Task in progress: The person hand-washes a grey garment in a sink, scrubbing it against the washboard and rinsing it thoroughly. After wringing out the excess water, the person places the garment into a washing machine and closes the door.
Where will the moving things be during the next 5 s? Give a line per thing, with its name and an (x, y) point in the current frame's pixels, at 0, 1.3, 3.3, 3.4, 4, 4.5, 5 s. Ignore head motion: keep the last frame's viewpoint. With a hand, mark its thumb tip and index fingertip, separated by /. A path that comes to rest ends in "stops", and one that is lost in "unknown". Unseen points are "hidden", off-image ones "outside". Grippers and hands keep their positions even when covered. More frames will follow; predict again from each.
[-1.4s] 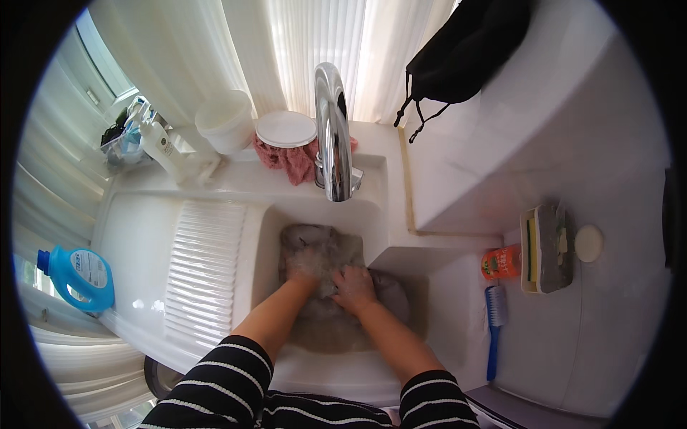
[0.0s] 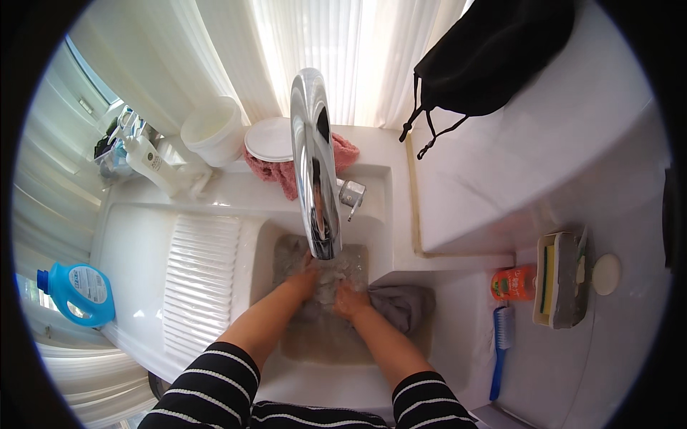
grey garment: (341, 284) (367, 325) (310, 327) (339, 298) (337, 308) (323, 301) (333, 290)
left hand: (313, 288)/(319, 271) (329, 330)/(348, 297) (314, 301)/(323, 295) (311, 287)/(327, 278) (315, 290)/(353, 292) (294, 284)/(328, 287) (318, 307)/(313, 279)
right hand: (330, 300)/(334, 271) (394, 327)/(412, 308) (332, 344)/(307, 322) (380, 306)/(362, 276) (387, 302)/(341, 274) (336, 294)/(341, 262) (366, 270)/(334, 258)

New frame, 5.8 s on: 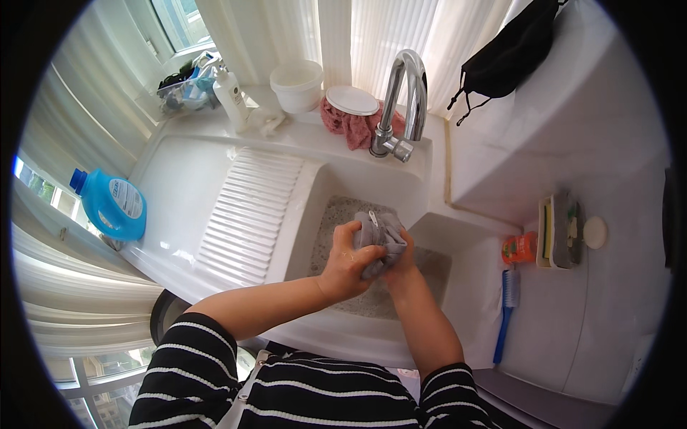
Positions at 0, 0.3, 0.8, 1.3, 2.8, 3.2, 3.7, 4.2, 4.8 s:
grey garment: (379, 240) (370, 248) (326, 234) (362, 246) (246, 217) (198, 220) (137, 309) (229, 321) (241, 284)
left hand: (376, 270)/(383, 251) (361, 277)/(366, 257) (286, 202)/(321, 214) (355, 258)/(344, 247) (219, 204)/(227, 200) (176, 254)/(209, 255) (141, 321)/(177, 302) (204, 322)/(215, 314) (209, 282)/(224, 275)
right hand: (397, 223)/(373, 218) (387, 230)/(364, 224) (343, 226)/(350, 212) (392, 242)/(356, 226) (252, 220)/(276, 208) (180, 191)/(203, 153) (118, 345)/(110, 309) (250, 315)/(257, 307) (260, 285)/(264, 278)

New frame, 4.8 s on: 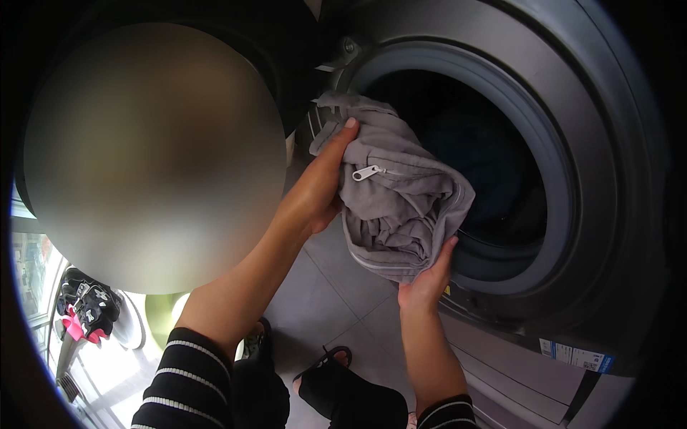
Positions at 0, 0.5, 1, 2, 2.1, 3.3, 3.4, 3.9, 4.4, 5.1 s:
grey garment: (397, 198) (488, 121) (453, 114) hidden hidden hidden hidden hidden hidden hidden
round washing machine door: (161, 134) (161, 134) (161, 134) (172, 123) (172, 131) (450, 217) (465, 220) (535, 219) hidden hidden
left hand: (352, 120)/(372, 141) (450, 72)/(442, 74) (437, 98)/(415, 94) unknown
right hand: (457, 240)/(437, 223) (542, 208)/(522, 198) (470, 160)/(459, 157) (379, 273)/(395, 243) (395, 329)/(411, 297) (518, 385)/(520, 370) (490, 349)/(495, 333) (490, 335)/(496, 308) unknown

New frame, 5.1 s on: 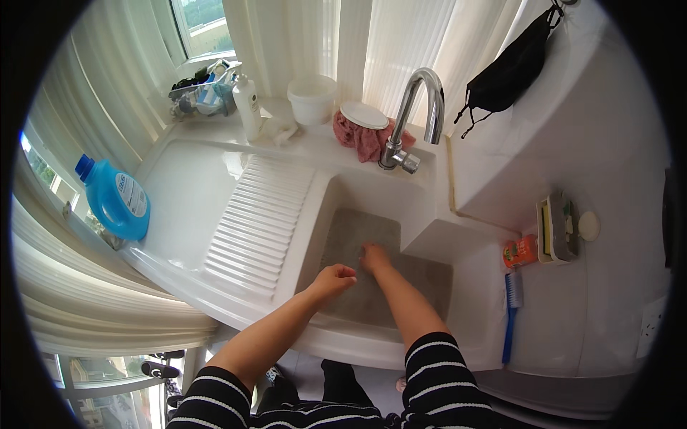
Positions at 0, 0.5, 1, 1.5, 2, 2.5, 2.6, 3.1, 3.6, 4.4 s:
left hand: (352, 280)/(350, 275) (338, 270)/(338, 270) (341, 269)/(341, 268) (349, 267)/(349, 264) (323, 282)/(328, 278) (362, 222)/(377, 228) (365, 221)/(379, 226) (373, 215)/(388, 219) (398, 246)/(398, 252) (375, 235)/(383, 240)
right hand: (358, 258)/(363, 247) (354, 262)/(357, 250) (370, 276)/(369, 266) (367, 269)/(367, 263) (389, 221)/(392, 224) (420, 166)/(424, 160) (415, 169)/(419, 162) (412, 182)/(408, 180) (359, 240)/(362, 241) (375, 243)/(381, 240)

